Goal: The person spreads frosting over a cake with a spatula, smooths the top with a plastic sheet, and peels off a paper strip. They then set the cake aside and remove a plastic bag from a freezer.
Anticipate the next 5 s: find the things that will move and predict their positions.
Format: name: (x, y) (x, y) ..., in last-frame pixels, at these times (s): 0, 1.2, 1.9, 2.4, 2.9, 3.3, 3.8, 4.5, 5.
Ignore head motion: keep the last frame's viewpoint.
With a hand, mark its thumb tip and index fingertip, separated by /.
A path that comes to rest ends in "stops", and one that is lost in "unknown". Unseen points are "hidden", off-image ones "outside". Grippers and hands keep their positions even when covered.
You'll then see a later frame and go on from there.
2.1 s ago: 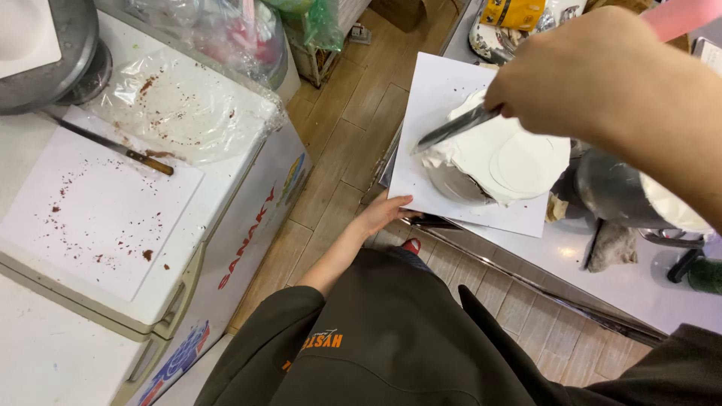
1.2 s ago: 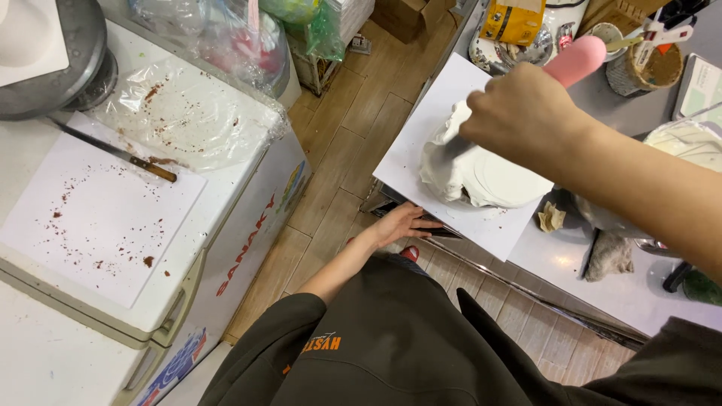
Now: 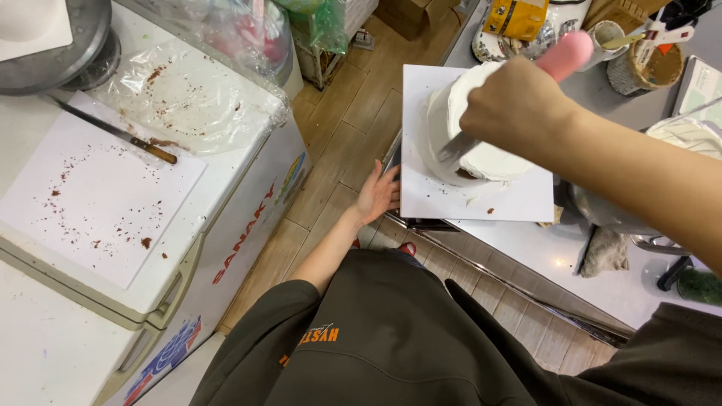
metal spatula with pink handle: (502, 111) (462, 103) (476, 121) (483, 110) (495, 114) (502, 110) (511, 132) (498, 113) (488, 115)
white frosted cake on square board: (481, 130) (480, 150) (486, 126) (495, 115) (505, 117) (512, 114) (519, 126) (510, 141) (492, 142)
left hand: (374, 162)/(405, 164) (372, 176)/(423, 186) (350, 166)/(396, 162) (365, 170)/(411, 175) (356, 165)/(402, 165) (357, 162)/(407, 165) (360, 162)/(405, 163) (373, 169)/(421, 177) (363, 170)/(415, 173)
right hand: (504, 122)/(511, 123) (463, 110)/(466, 110) (480, 129)/(488, 130) (486, 120)/(494, 121) (499, 117)/(506, 121) (506, 115)/(515, 119) (516, 136)/(524, 140) (496, 118)/(505, 123) (484, 122)/(493, 128)

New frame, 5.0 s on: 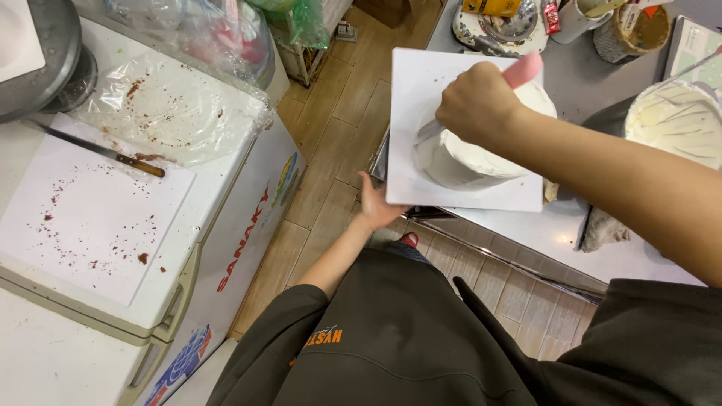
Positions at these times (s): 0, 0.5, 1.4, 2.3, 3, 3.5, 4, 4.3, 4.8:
metal spatula with pink handle: (474, 106) (460, 137) (488, 113) (477, 142) (491, 114) (501, 123) (480, 146) (494, 132) (674, 165)
white frosted cake on square board: (483, 131) (475, 122) (485, 102) (483, 121) (484, 99) (503, 112) (476, 119) (466, 102) (478, 100)
left hand: (355, 170)/(408, 169) (326, 155)/(375, 136) (367, 160)/(415, 166) (361, 154)/(408, 146) (342, 144)/(397, 140) (334, 130)/(387, 121) (332, 136)/(381, 126) (343, 151)/(393, 145) (383, 148)/(387, 151)
right hand: (470, 113)/(480, 120) (473, 143)/(475, 144) (500, 116)/(504, 122) (489, 145)/(491, 150) (496, 120)/(499, 123) (503, 129)/(508, 132) (488, 151)/(487, 155) (501, 139)/(501, 141) (674, 208)/(675, 167)

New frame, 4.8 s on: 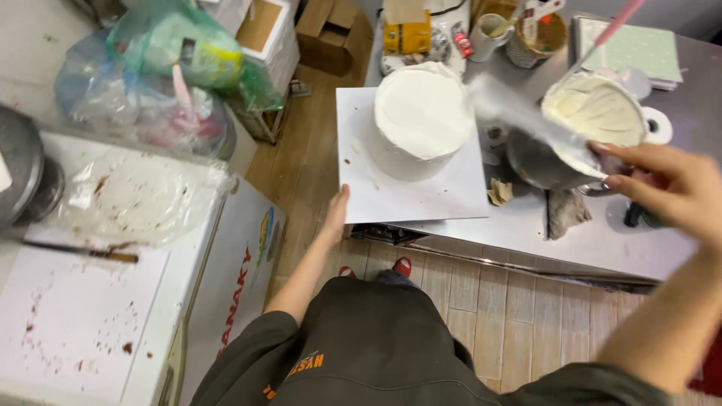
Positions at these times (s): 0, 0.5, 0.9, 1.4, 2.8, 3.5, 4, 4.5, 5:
metal spatula with pink handle: (587, 147) (604, 177) (614, 263) outside (410, 91) (417, 98) (437, 128) (525, 128) (576, 218)
white frosted cake on square board: (420, 124) (418, 126) (411, 128) (411, 130) (426, 137) (428, 136) (438, 143) (418, 155) (404, 158)
left hand: (345, 186)/(352, 187) (344, 183)/(347, 184) (341, 187)/(347, 190) (338, 181)/(345, 185) (337, 201)/(335, 191) (318, 196)/(347, 191) (299, 209)/(342, 181) (299, 194)/(340, 187) (298, 196)/(346, 198)
right hand: (599, 184)/(589, 148) (586, 197)/(603, 178) (589, 289)/(615, 273) outside (413, 105)/(416, 101) (423, 113)/(415, 113) (439, 138)/(450, 136) (544, 151)/(529, 119) (565, 233)/(572, 217)

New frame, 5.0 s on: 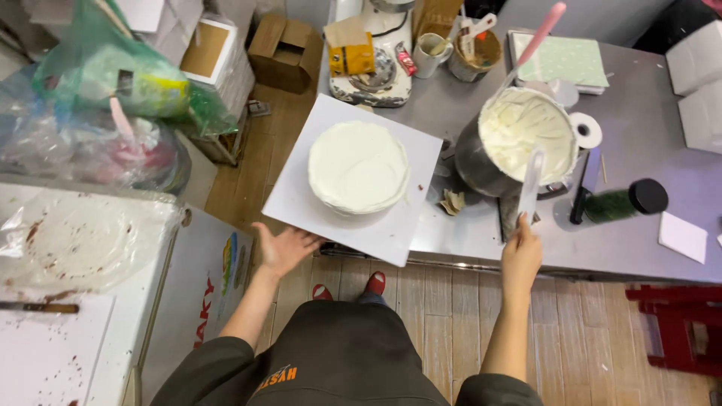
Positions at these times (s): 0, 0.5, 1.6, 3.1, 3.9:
metal spatula with pink handle: (525, 217) (477, 252) (423, 184) (522, 256) (396, 206)
white frosted cake on square board: (358, 171) (344, 152) (375, 148) (372, 162) (371, 168)
left hand: (250, 221)/(303, 216) (245, 216)/(285, 199) (245, 214)/(297, 203) (238, 212)/(290, 205) (259, 226)/(305, 220)
right hand: (516, 232)/(521, 215) (474, 275)/(494, 245) (437, 209)/(428, 188) (514, 282)/(523, 262) (409, 228)/(405, 210)

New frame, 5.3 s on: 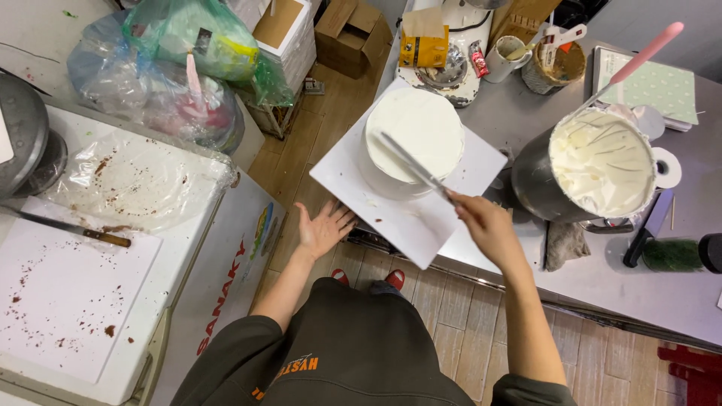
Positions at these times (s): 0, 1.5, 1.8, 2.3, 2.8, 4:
metal spatula with pink handle: (442, 189) (567, 257) (591, 300) outside (635, 206) (437, 142)
white frosted cake on square board: (411, 144) (428, 150) (432, 157) stops
left hand: (293, 201)/(338, 195) (299, 205)/(345, 207) (313, 203)/(356, 210) (331, 209)/(374, 212) (312, 221)/(354, 225) (305, 216)/(352, 208)
right hand: (461, 207)/(455, 191) (552, 283)/(565, 264) (587, 341)/(599, 315) outside (646, 231)/(645, 215) (438, 150)/(443, 147)

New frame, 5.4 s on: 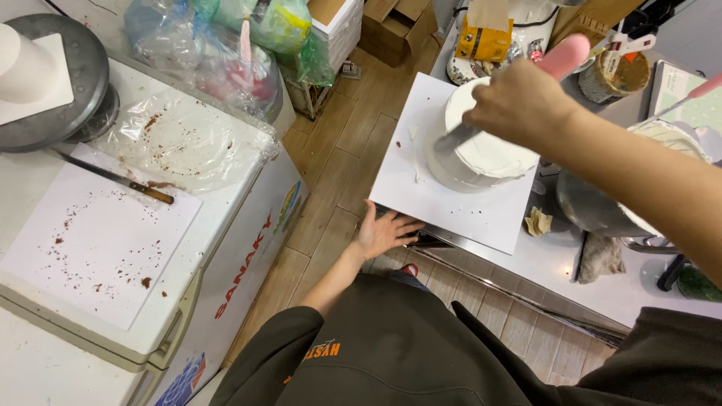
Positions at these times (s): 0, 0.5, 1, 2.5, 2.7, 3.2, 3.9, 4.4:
metal spatula with pink handle: (501, 106) (471, 109) (477, 124) (446, 134) (455, 129) (489, 136) (457, 168) (458, 148)
white frosted cake on square board: (481, 138) (478, 141) (484, 146) (461, 136) (468, 127) (496, 133) (476, 149) (468, 130)
left hand: (365, 198)/(409, 201) (350, 190)/(399, 195) (366, 187)/(415, 194) (328, 173)/(369, 156) (349, 174)/(403, 183) (352, 166)/(408, 175) (334, 152)/(383, 141) (336, 158)/(381, 148)
right hand: (507, 121)/(496, 114) (472, 119)/(478, 120) (474, 134)/(482, 134) (446, 144)/(451, 145) (459, 137)/(464, 138) (491, 145)/(498, 148) (467, 176)/(468, 177) (468, 155)/(468, 156)

